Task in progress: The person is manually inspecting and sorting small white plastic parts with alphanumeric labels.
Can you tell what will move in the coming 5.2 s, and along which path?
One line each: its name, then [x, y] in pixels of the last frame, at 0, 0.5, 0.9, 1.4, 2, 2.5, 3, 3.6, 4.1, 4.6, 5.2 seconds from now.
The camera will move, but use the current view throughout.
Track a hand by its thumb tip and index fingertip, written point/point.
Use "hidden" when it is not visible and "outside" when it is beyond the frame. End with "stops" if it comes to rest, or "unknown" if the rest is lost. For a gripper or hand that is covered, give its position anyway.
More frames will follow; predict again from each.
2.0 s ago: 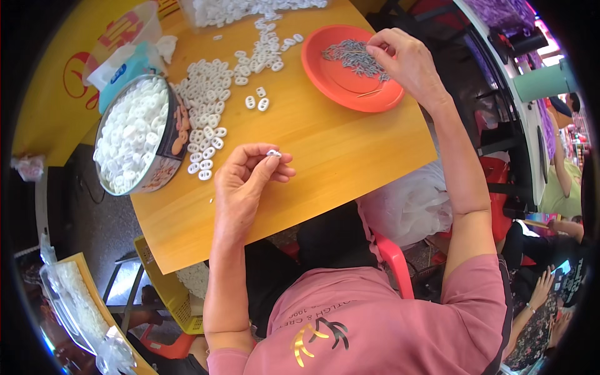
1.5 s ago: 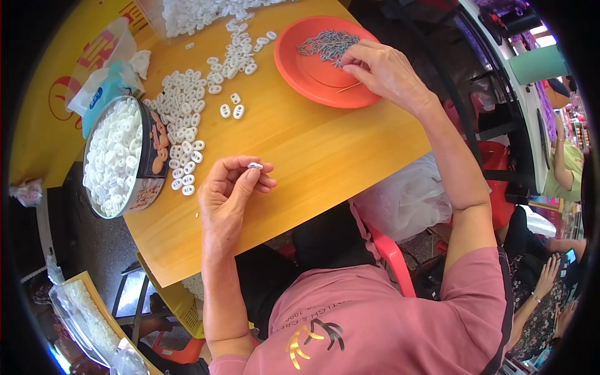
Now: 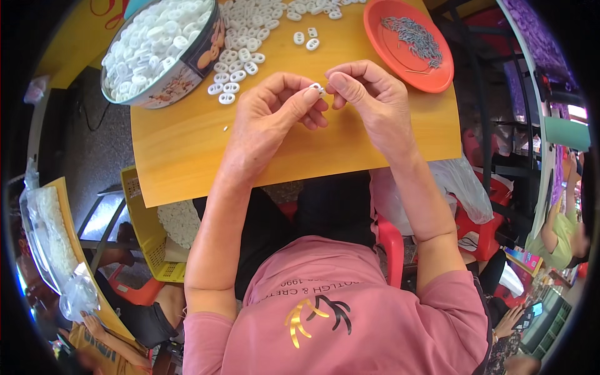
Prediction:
small white plastic insert: [317, 89] [319, 89] [318, 90] [313, 82] [312, 84] [315, 87] [315, 85] [319, 90] [311, 80] [305, 77] [304, 77]
white oval plastic shell: [312, 44] [312, 44] [312, 44] [312, 44] [312, 44] [312, 44] [312, 44] [312, 44] [312, 44] [312, 54] [320, 67]
tiny metal spring: [326, 80] [325, 86] [325, 88] [317, 81] [319, 83] [319, 85] [321, 83] [322, 89] [319, 78] [313, 73] [310, 75]
left hand: [314, 88]/[318, 92] [318, 89]/[320, 91] [316, 90]/[319, 94] [314, 84]/[316, 89] [312, 83]/[315, 89] [314, 87]/[316, 94] [316, 84]/[316, 90] [319, 93]/[316, 98] [310, 80]/[311, 85] [307, 77]/[309, 81] [305, 76]/[306, 82]
right hand: [337, 79]/[331, 77] [332, 81]/[327, 81] [327, 84]/[331, 85] [324, 79]/[330, 83] [326, 84]/[333, 77] [323, 84]/[334, 83] [329, 82]/[336, 79] [329, 90]/[335, 89] [325, 43]/[322, 37] [319, 58]/[322, 49] [334, 64]/[328, 60]

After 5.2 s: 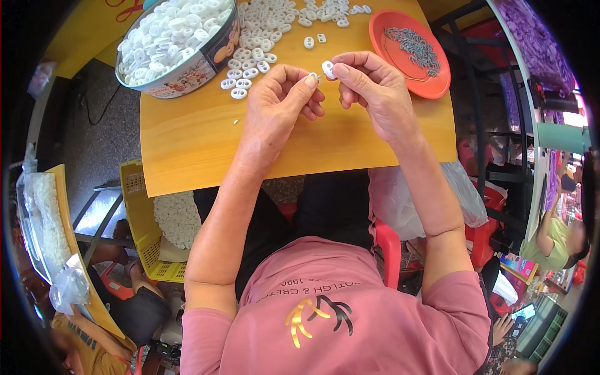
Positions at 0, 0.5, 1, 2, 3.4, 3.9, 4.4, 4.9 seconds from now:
small white plastic insert: [313, 78] [313, 76] [311, 74] [259, 125] hidden hidden hidden hidden
white oval plastic shell: [329, 69] [326, 71] [316, 70] [266, 126] hidden hidden hidden hidden
small white plastic insert: [322, 38] [322, 38] [322, 38] [322, 38] [322, 64] [315, 94] [307, 96] [307, 97]
left hand: [314, 76]/[314, 83] [314, 76]/[315, 83] [312, 74]/[314, 81] [255, 131]/[282, 112] [245, 142]/[243, 117] [312, 101]/[312, 94] [307, 100]/[308, 94] [307, 100]/[307, 93]
right hand: [342, 67]/[335, 63] [336, 72]/[334, 67] [324, 75]/[323, 70] [283, 127]/[270, 77] [328, 60]/[317, 54] [338, 94]/[329, 74] [402, 48]/[401, 44] [386, 45]/[390, 42]

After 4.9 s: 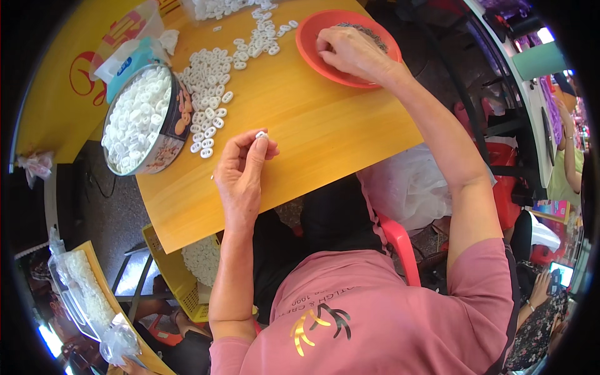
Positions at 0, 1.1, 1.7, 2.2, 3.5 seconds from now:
small white plastic insert: [262, 136] [210, 145] [245, 144] [253, 150] [254, 152]
tiny metal spring: hidden hidden [265, 125] [264, 140] [264, 141]
left hand: [261, 139]/[262, 131] [210, 148]/[213, 143] [246, 145]/[251, 139] [254, 151]/[259, 146] [257, 153]/[260, 151]
right hand: [325, 50]/[329, 46] [277, 151]/[275, 146] [275, 125]/[264, 121] [270, 132]/[264, 136] [268, 135]/[269, 138]

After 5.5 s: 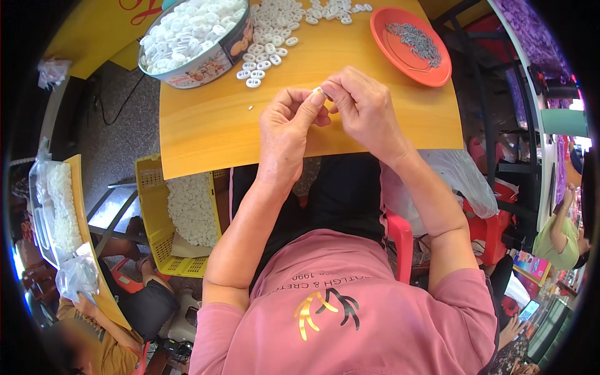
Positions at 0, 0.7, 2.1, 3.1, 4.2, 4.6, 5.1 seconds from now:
small white plastic insert: [318, 92] [293, 76] [310, 84] [309, 82] [287, 100] [232, 120] [154, 209]
white oval plastic shell: [292, 41] [292, 41] [328, 71] [316, 76] [289, 96] [234, 119] [154, 209]
tiny metal spring: [322, 89] [302, 74] [317, 83] hidden hidden hidden hidden
left hand: [319, 92]/[319, 98] [295, 81]/[295, 84] [311, 87]/[309, 91] [311, 85]/[309, 87] [283, 104]/[297, 90] [236, 125]/[235, 106] [159, 208]/[152, 201]
right hand: [325, 88]/[334, 88] [311, 54]/[313, 57] [341, 67]/[331, 68] [327, 78]/[325, 75] [307, 99]/[296, 68] [321, 81]/[307, 67] [418, 50]/[420, 45]

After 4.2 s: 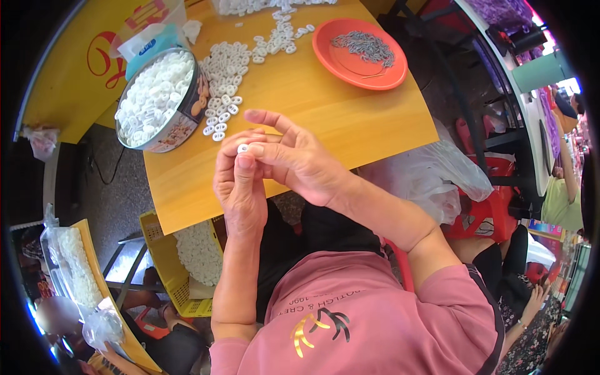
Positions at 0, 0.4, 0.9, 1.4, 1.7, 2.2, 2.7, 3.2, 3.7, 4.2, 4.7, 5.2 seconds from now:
small white plastic insert: [244, 151] [203, 180] [163, 260] hidden hidden hidden hidden hidden hidden hidden hidden hidden
white oval plastic shell: [244, 148] [205, 178] [163, 260] hidden hidden hidden hidden hidden hidden hidden hidden hidden
small white plastic insert: hidden hidden hidden hidden hidden hidden hidden hidden hidden hidden [282, 63] [301, 109]
tiny metal spring: hidden hidden hidden hidden hidden hidden hidden [355, 59] [341, 80] [327, 92] [325, 102] [306, 106]
left hand: [240, 157]/[251, 139] [207, 183]/[203, 166] [167, 259]/[160, 253] [175, 257]/[166, 249] [211, 231]/[211, 221] [277, 152]/[285, 137] [272, 97]/[275, 88] [254, 61]/[259, 51] [255, 67]/[255, 62] [271, 58]/[266, 55] [283, 67]/[276, 63] [301, 111]/[297, 109]
right hand: [258, 147]/[249, 116] [270, 125]/[258, 113] [369, 55]/[370, 50] [364, 55]/[362, 49] [364, 56]/[365, 53] [345, 66]/[343, 62] [347, 63]/[346, 61] [366, 60]/[361, 56] [349, 79]/[338, 78] [337, 94]/[325, 90] [333, 102]/[322, 100] [311, 104]/[306, 103]

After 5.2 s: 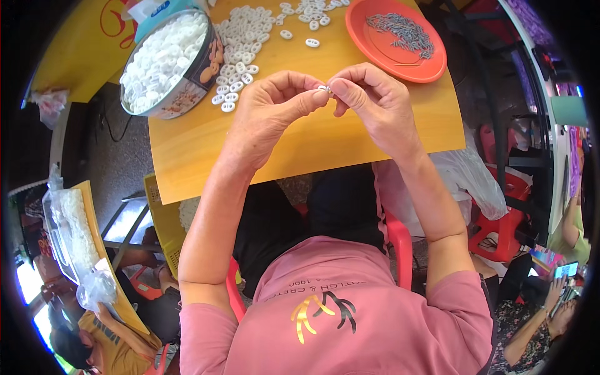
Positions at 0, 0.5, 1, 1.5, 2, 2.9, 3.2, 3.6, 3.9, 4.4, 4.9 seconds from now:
small white plastic insert: [323, 90] [308, 94] [310, 103] [307, 102] [306, 104] [302, 96] [301, 97] [306, 101] [304, 99] [307, 102] [287, 91]
tiny metal spring: [329, 88] [315, 90] [315, 97] [312, 97] [311, 99] [307, 95] [311, 94] [312, 100] [307, 97] [309, 100] [295, 87]
left hand: [323, 93]/[319, 89] [302, 97]/[307, 94] [304, 105]/[309, 106] [299, 104]/[307, 105] [301, 105]/[304, 105] [301, 98]/[302, 100] [300, 99]/[303, 102] [307, 102]/[307, 107] [306, 102]/[305, 104] [308, 103]/[308, 108] [285, 94]/[287, 95]
right hand: [336, 86]/[330, 84] [324, 85]/[317, 86] [323, 88]/[314, 96] [319, 89]/[312, 96] [316, 93]/[314, 96] [311, 87]/[314, 97] [321, 84]/[326, 84] [315, 97]/[323, 92] [311, 95]/[320, 94] [312, 99]/[320, 96] [319, 36]/[324, 37]

